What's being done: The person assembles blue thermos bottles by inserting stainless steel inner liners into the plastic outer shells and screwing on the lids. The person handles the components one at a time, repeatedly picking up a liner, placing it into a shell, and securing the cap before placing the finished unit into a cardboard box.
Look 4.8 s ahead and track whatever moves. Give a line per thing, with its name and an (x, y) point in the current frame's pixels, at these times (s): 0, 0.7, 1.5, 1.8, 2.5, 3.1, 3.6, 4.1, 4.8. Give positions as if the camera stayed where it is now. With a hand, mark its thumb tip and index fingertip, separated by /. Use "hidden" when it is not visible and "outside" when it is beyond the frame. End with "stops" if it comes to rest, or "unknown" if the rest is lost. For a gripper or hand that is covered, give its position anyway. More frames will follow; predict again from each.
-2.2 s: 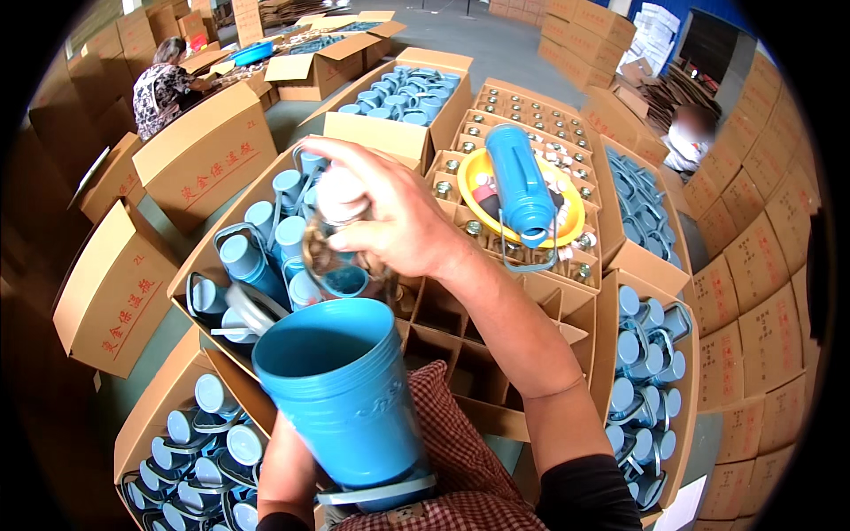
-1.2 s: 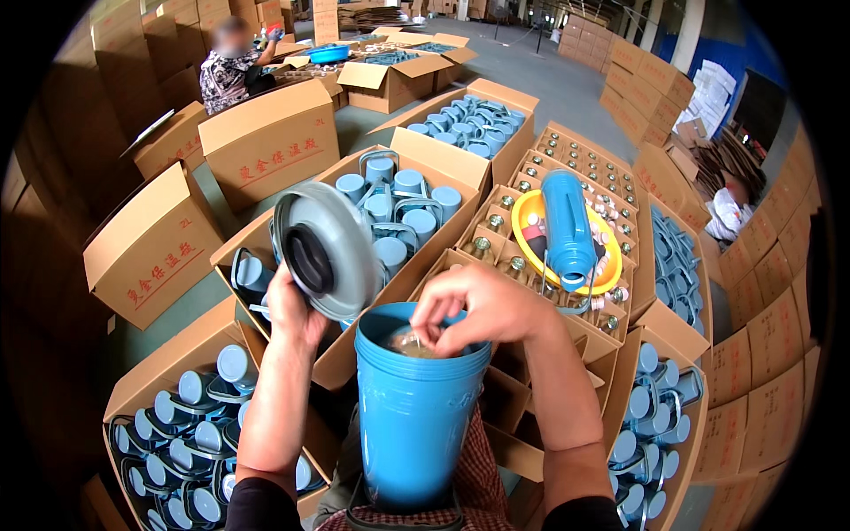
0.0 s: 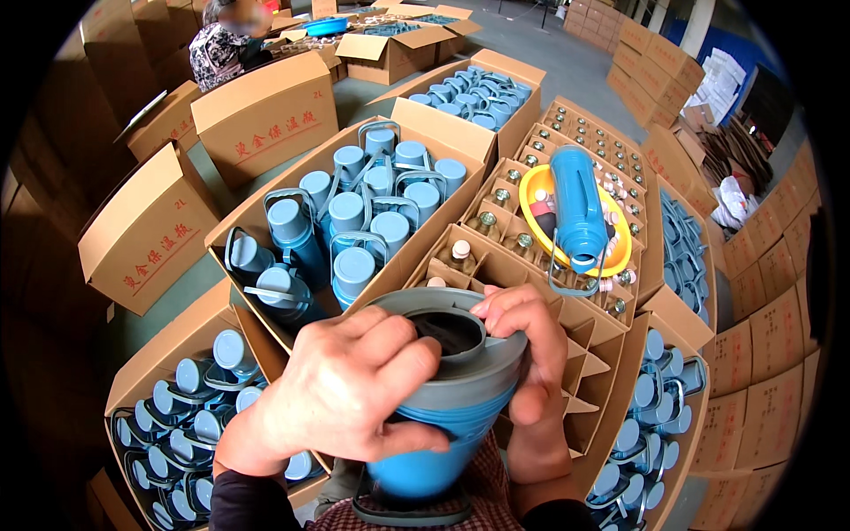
blue thermos shell with handle: (432, 425) (405, 420) (385, 416) (367, 423) (394, 429) (390, 425) (393, 427) (414, 425) (461, 423)
grey round thermos base lid: (445, 342) (409, 315) (379, 317) (346, 319) (372, 336) (380, 326) (383, 339) (418, 320) (501, 356)
left hand: (436, 447)/(424, 357) (434, 383)/(407, 328) (396, 369)/(369, 327) (383, 346)/(358, 335) (405, 392)/(377, 350) (391, 355)/(366, 332) (382, 396)/(371, 342) (469, 374)/(458, 362) (440, 367)/(457, 372)
right hand: (527, 425)/(501, 331) (472, 302)/(456, 307) (441, 265)/(419, 296) (378, 271)/(380, 298) (408, 321)/(425, 324) (389, 287)/(404, 303) (470, 282)/(442, 319) (424, 256)/(410, 294) (546, 319)/(517, 352)

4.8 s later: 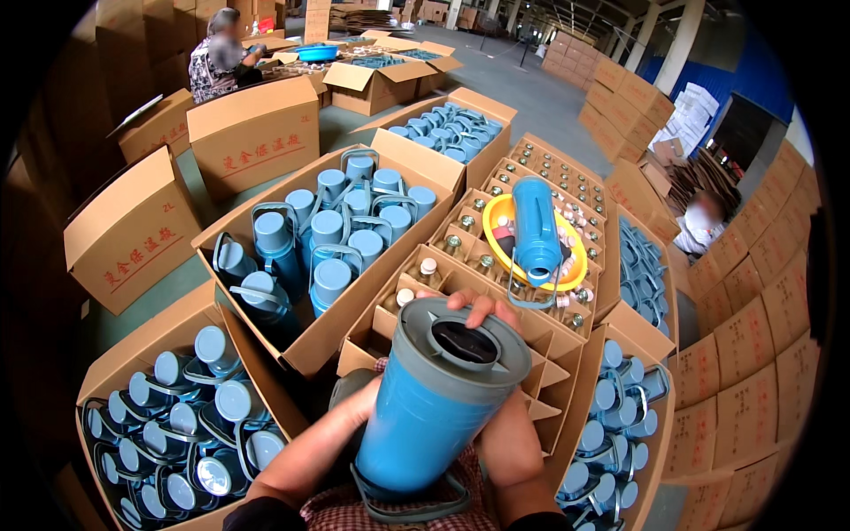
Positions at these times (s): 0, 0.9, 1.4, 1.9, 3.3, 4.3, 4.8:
blue thermos shell with handle: (428, 412) (437, 416) (346, 400) (264, 331) (274, 317) (281, 315) (281, 315)
grey round thermos base lid: (462, 344) (469, 340) (330, 289) hidden hidden hidden hidden
blue thermos shell with handle: (332, 285) (332, 285) (332, 285) (332, 285) (332, 285) (298, 227) (430, 353)
grey round thermos base lid: hidden hidden hidden hidden hidden (396, 249) (459, 249)
blue thermos with grey-blue cap: (264, 297) (264, 297) (264, 297) (256, 292) (249, 286) stops
left hand: (407, 362)/(423, 368) (393, 369)/(411, 380) (326, 373)/(337, 384) (264, 295)/(256, 274) (278, 277)/(287, 261) (182, 204)/(188, 185) (387, 478)/(392, 467)
right hand: (498, 302)/(474, 324) (522, 328)/(512, 298) (405, 475)/(364, 467) (379, 283)/(373, 312) (304, 339)/(297, 313) (412, 268)/(401, 265) (440, 262)/(450, 242)

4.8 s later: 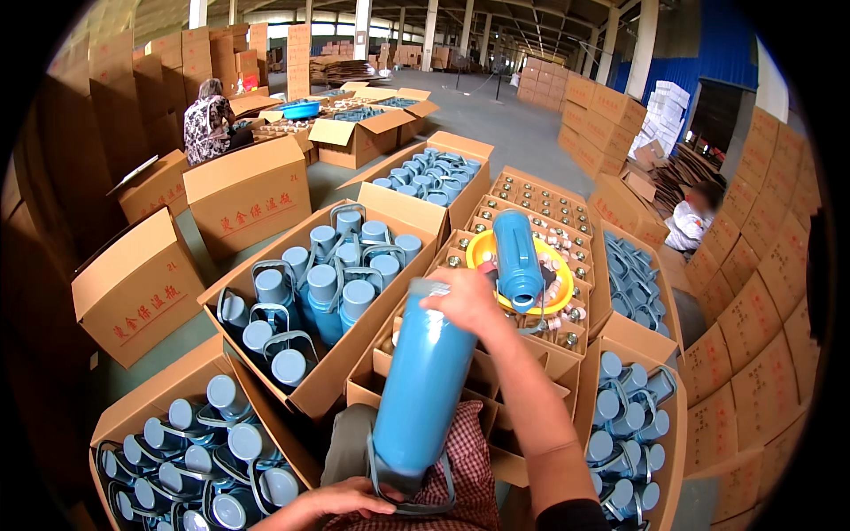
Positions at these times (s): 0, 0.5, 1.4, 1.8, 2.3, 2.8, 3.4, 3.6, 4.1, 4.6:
blue thermos shell with handle: (422, 385) (363, 410) (366, 384) (366, 384) (366, 384) (366, 384) (391, 402) (389, 408) (383, 412) (385, 405)
silver thermos liner: hidden hidden (395, 349) (388, 294) (401, 262) (384, 349) hidden hidden hidden hidden
grey round thermos base lid: (438, 288) (353, 342) (326, 311) (328, 323) (281, 277) (321, 270) (395, 326) (387, 329) (382, 337) (387, 339)
left hand: (392, 502)/(399, 494) (297, 312)/(342, 300) (292, 295)/(312, 299) (354, 334)/(373, 331) (345, 257)/(370, 230) (308, 273)/(335, 268) (356, 346)/(379, 330) (365, 378)/(373, 332) (381, 379)/(363, 347) (353, 333)/(365, 333)
right hand: (422, 302)/(431, 284) (405, 329)/(359, 324) (398, 356)/(389, 335) (400, 288)/(390, 247) (469, 198)/(449, 179) (406, 348)/(379, 329) (464, 327)/(425, 320) (457, 332)/(425, 323) (434, 327)/(415, 343) (471, 320)/(418, 313)

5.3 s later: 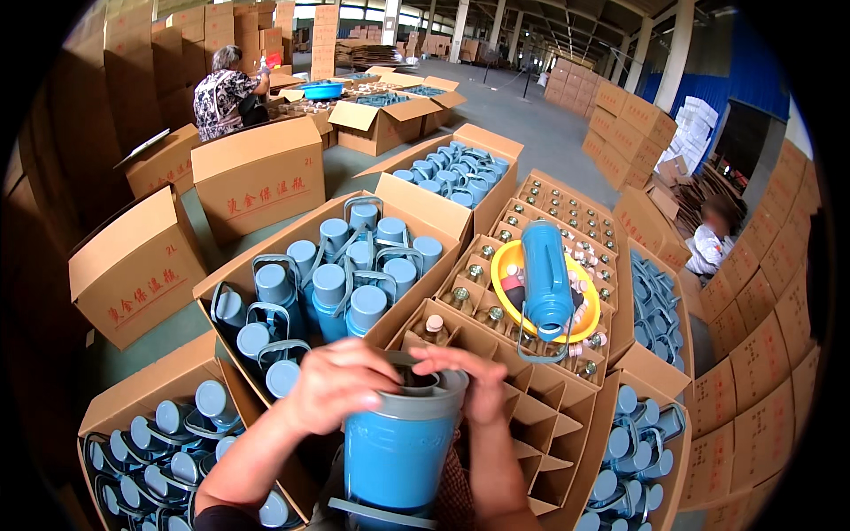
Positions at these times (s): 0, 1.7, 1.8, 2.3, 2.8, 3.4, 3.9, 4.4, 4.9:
blue thermos shell with handle: (398, 451) (373, 444) (377, 427) (345, 312) (309, 309) (307, 317) stops
grey round thermos base lid: (414, 385) (332, 355) (326, 340) hidden hidden hidden hidden hidden hidden
blue thermos shell with handle: (367, 311) (367, 311) (367, 311) (367, 311) (367, 311) (367, 311) (367, 311) (348, 325) (313, 270)
grey-blue thermos cup cap: (369, 303) (369, 303) (369, 303) (369, 303) (369, 303) (369, 303) (369, 303) (363, 316) (380, 232)
left hand: (384, 404)/(388, 391) (339, 458)/(350, 461) (342, 446)/(350, 446) (314, 321)/(323, 328) (279, 333)/(280, 326) (275, 354)/(268, 342) (268, 351)/(263, 343) (267, 350)/(265, 339) (274, 351)/(274, 333)
right hand: (503, 363)/(425, 351) outside/(454, 517) outside (452, 315)/(460, 311) (377, 257)/(382, 258) (325, 286)/(330, 291) (303, 301)/(310, 299) (368, 320)/(376, 302) (436, 252)/(445, 244)

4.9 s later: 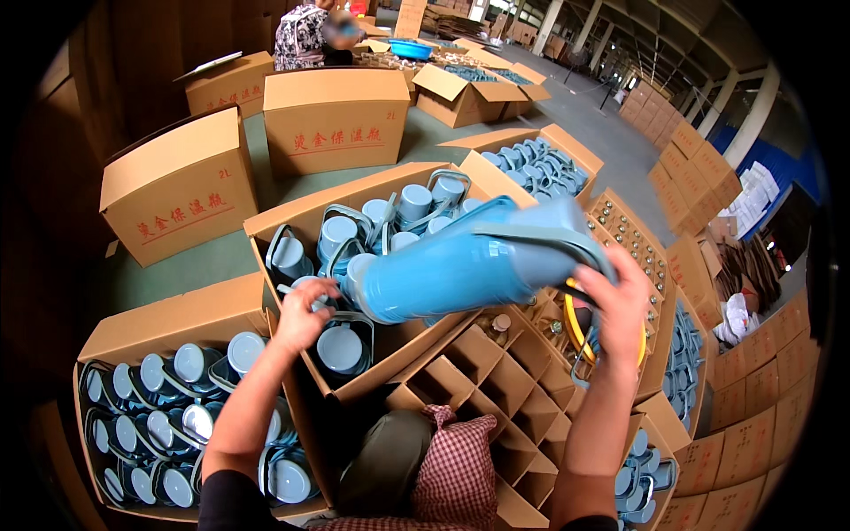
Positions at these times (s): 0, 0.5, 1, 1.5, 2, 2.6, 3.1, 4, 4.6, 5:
blue thermos shell with handle: (465, 263) (413, 378) (463, 438) (462, 438) (485, 438) (486, 472) (476, 444) (449, 433) stops
silver thermos liner: (498, 325) (498, 325) (498, 325) (498, 325) (498, 325) (498, 325) hidden hidden (561, 299) (595, 334)
grey round thermos base lid: (361, 288) (331, 210) (481, 311) (475, 308) (494, 326) (533, 401) (504, 381) (478, 304) (440, 271) (455, 321)
grey-blue thermos cup cap: (551, 242) (487, 479) outside outside outside hidden hidden hidden hidden hidden
left hand: (329, 314)/(335, 295) (364, 320)/(384, 313) (441, 384)/(445, 389) (451, 394)/(462, 400) (462, 387)/(474, 391) (472, 417)/(472, 427) (451, 379)/(485, 366) (459, 299)/(460, 260) (471, 284)/(499, 281) (527, 315)/(556, 315)
right hand: (576, 271)/(584, 264) (519, 475)/(508, 486) outside outside outside (569, 428)/(563, 402) (578, 386)/(517, 329) (482, 331)/(493, 306) (512, 350)/(506, 304) (674, 292)/(645, 243)

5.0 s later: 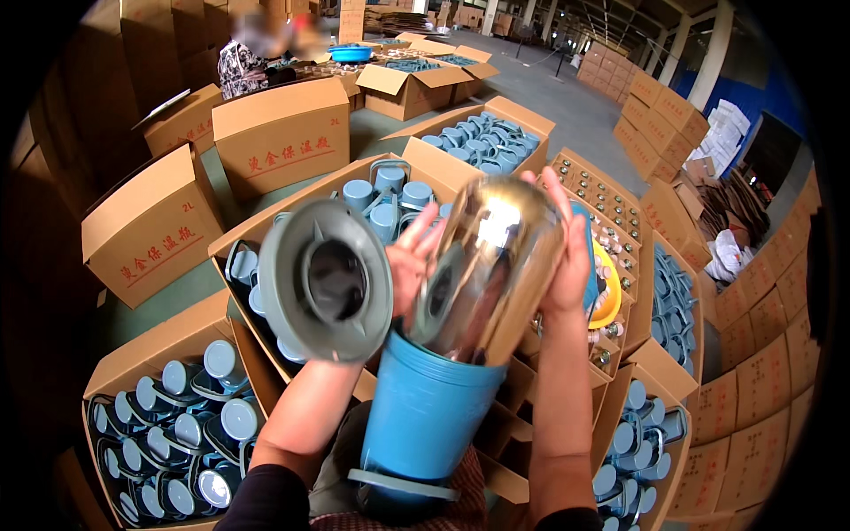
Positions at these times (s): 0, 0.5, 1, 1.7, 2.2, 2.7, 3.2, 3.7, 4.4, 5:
blue thermos shell with handle: (428, 412) (428, 412) (417, 423) (402, 432) (394, 432) (415, 424) (419, 425) (418, 422) (432, 434) (436, 432)
silver thermos liner: (485, 272) (441, 392) hidden hidden hidden hidden hidden hidden hidden hidden
grey round thermos base lid: (327, 280) (366, 251) (445, 328) (429, 350) (424, 354) (434, 350) (440, 347) (442, 352) (475, 361) (459, 354)
left hand: (396, 264)/(435, 260) (323, 239)/(348, 227) (431, 357)/(435, 318) (421, 373)/(419, 351) (403, 367)/(406, 349) (368, 330)/(399, 333) (407, 393)/(411, 339) (384, 329)/(406, 345) (472, 382)/(463, 362) (437, 359)/(437, 350)
right hand: (582, 212)/(545, 174) (456, 388)/(444, 369) (526, 322)/(481, 291) (486, 367)/(470, 356) (477, 300)/(447, 334) (481, 303)/(459, 335) (493, 312)/(462, 332) (541, 360)/(486, 348) (546, 336)/(475, 303) (545, 331)/(466, 337)

